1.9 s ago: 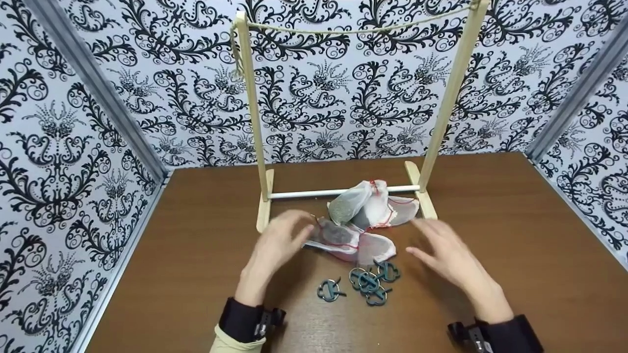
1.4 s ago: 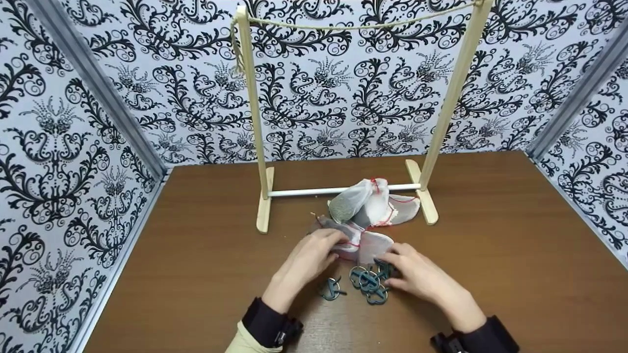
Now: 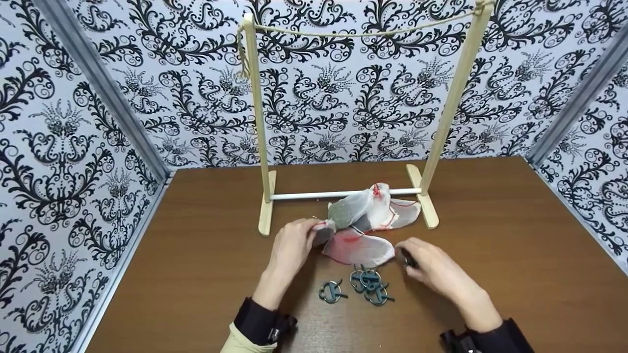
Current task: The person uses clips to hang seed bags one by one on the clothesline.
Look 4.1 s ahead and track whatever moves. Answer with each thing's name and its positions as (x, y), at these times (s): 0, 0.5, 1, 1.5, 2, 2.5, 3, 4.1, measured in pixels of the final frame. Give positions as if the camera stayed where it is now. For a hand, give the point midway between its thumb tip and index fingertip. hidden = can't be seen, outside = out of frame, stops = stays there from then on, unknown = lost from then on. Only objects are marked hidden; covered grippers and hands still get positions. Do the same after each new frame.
mesh bag of brown seeds: (323, 231) (320, 234) (321, 233) (311, 200) (301, 153) (294, 106) (299, 81) (314, 99)
green clip with metal ring: (408, 258) (407, 253) (396, 237) (378, 193) (358, 143) (325, 68) (319, 35) (316, 59)
left hand: (322, 229) (317, 226) (322, 221) (314, 182) (309, 130) (294, 77) (289, 53) (297, 59)
right hand: (403, 260) (405, 251) (401, 235) (381, 192) (361, 135) (337, 64) (329, 31) (322, 59)

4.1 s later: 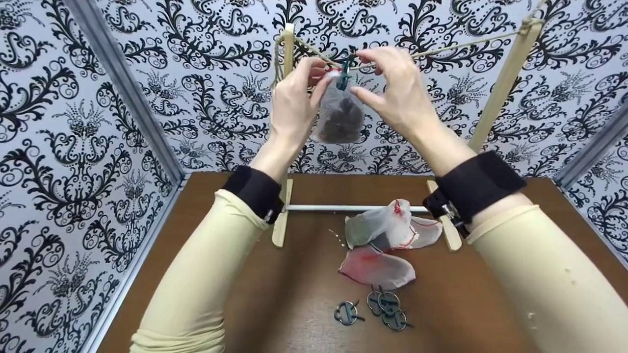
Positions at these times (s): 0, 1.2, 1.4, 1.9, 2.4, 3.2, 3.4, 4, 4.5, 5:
mesh bag of brown seeds: (339, 112) (362, 116) stops
mesh bag of pink seeds: (377, 269) (377, 269) (386, 270) (371, 271) (354, 274) (353, 266) (354, 267) (359, 240) (347, 232) (350, 234)
green clip with metal ring: (394, 320) (394, 320) (394, 320) (395, 322) (398, 317) (401, 294) (403, 293) (415, 275) stops
green clip with metal ring: (389, 303) (389, 303) (389, 303) (389, 303) (390, 299) (386, 277) stops
left hand: (330, 73) (374, 243) (379, 267) (360, 271) (348, 273) (349, 270) (350, 271) (345, 244) (339, 227) (344, 229)
right hand: (357, 74) (396, 310) (398, 318) (400, 322) (407, 319) (413, 303) (416, 300) (425, 277) stops

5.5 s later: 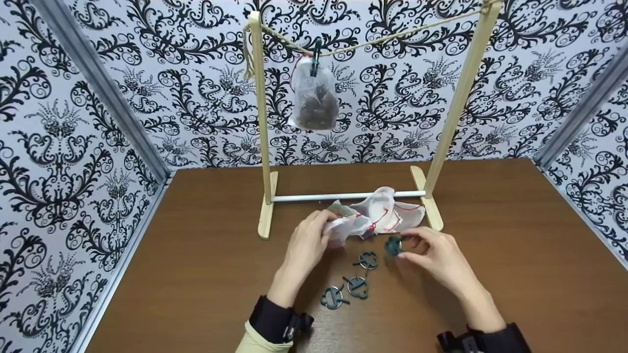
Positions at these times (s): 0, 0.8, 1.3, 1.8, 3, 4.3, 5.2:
mesh bag of pink seeds: (343, 228) (358, 176) (347, 117) (355, 85) (365, 94) stops
green clip with metal ring: (394, 245) (389, 144) (395, 58) (375, 42) (369, 55) stops
green clip with metal ring: (357, 287) (357, 287) (357, 287) (357, 287) (357, 287) (356, 287) (376, 272)
left hand: (335, 226) (348, 171) (340, 97) (347, 67) (356, 79) (353, 247) (341, 247)
right hand: (403, 247) (403, 145) (409, 60) (385, 42) (388, 65) (362, 289) (381, 278)

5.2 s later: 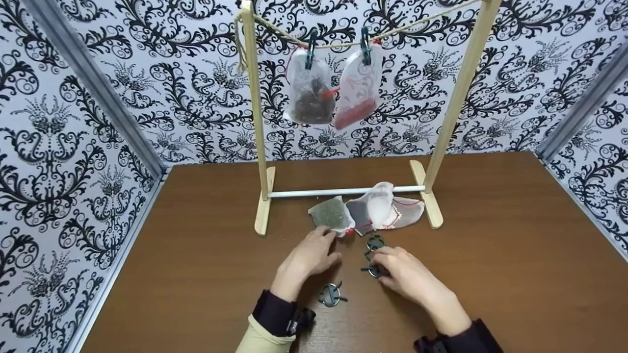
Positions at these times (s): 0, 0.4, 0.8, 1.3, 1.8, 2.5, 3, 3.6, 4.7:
mesh bag of green seeds: (332, 215) (334, 211) (333, 221) (333, 223) (337, 227) (338, 224) (342, 230) (368, 174) (393, 75)
green clip with metal ring: (374, 270) (374, 272) (376, 263) (375, 264) (377, 272) (375, 264) (376, 247) (400, 144) (416, 27)
left hand: (339, 244) (338, 229) (331, 223) (330, 218) (336, 232) (337, 226) (342, 217) (367, 157) (382, 58)
right hand: (379, 274) (380, 278) (374, 265) (370, 268) (369, 267) (383, 262) (388, 248) (416, 147) (429, 24)

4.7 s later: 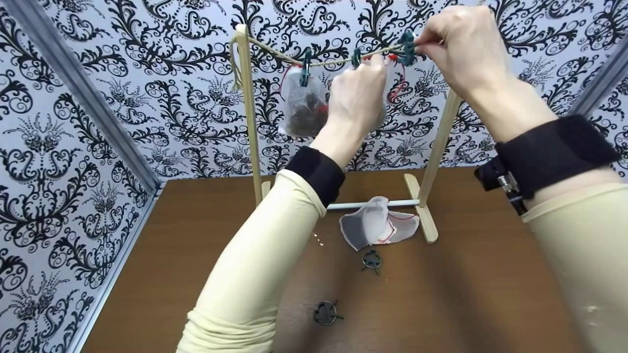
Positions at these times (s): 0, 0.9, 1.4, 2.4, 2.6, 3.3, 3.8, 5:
mesh bag of green seeds: (386, 94) (390, 114) (372, 124) stops
mesh bag of dark gray seeds: (362, 224) (362, 224) (362, 224) (362, 224) (354, 226) (317, 236) (320, 238) (321, 230)
green clip with metal ring: (406, 48) (410, 68) (395, 67) stops
green clip with metal ring: (326, 313) (326, 313) (326, 313) (326, 313) (326, 313) (355, 287) (362, 293) (364, 279)
left hand: (374, 78) (385, 92) (375, 137) (353, 245) (345, 241) (308, 252) (310, 254) (313, 234)
right hand: (418, 48) (418, 67) (424, 77) (360, 274) (343, 308) (367, 289) (378, 288) (371, 280)

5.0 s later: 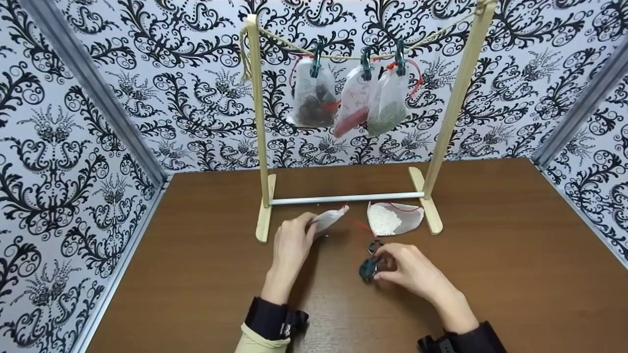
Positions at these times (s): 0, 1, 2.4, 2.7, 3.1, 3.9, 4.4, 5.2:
mesh bag of dark gray seeds: (327, 220) (319, 216) (276, 90) (282, 83) (287, 86) (288, 87) (291, 90) (295, 95)
green clip with metal ring: (369, 269) (363, 214) (340, 68) (321, 42) (311, 47) (306, 53) stops
left hand: (319, 224) (311, 206) (262, 77) (270, 65) (279, 64) (277, 64) (285, 73) (337, 167)
right hand: (377, 270) (382, 217) (357, 72) (335, 45) (319, 48) (312, 55) (313, 60) (352, 207)

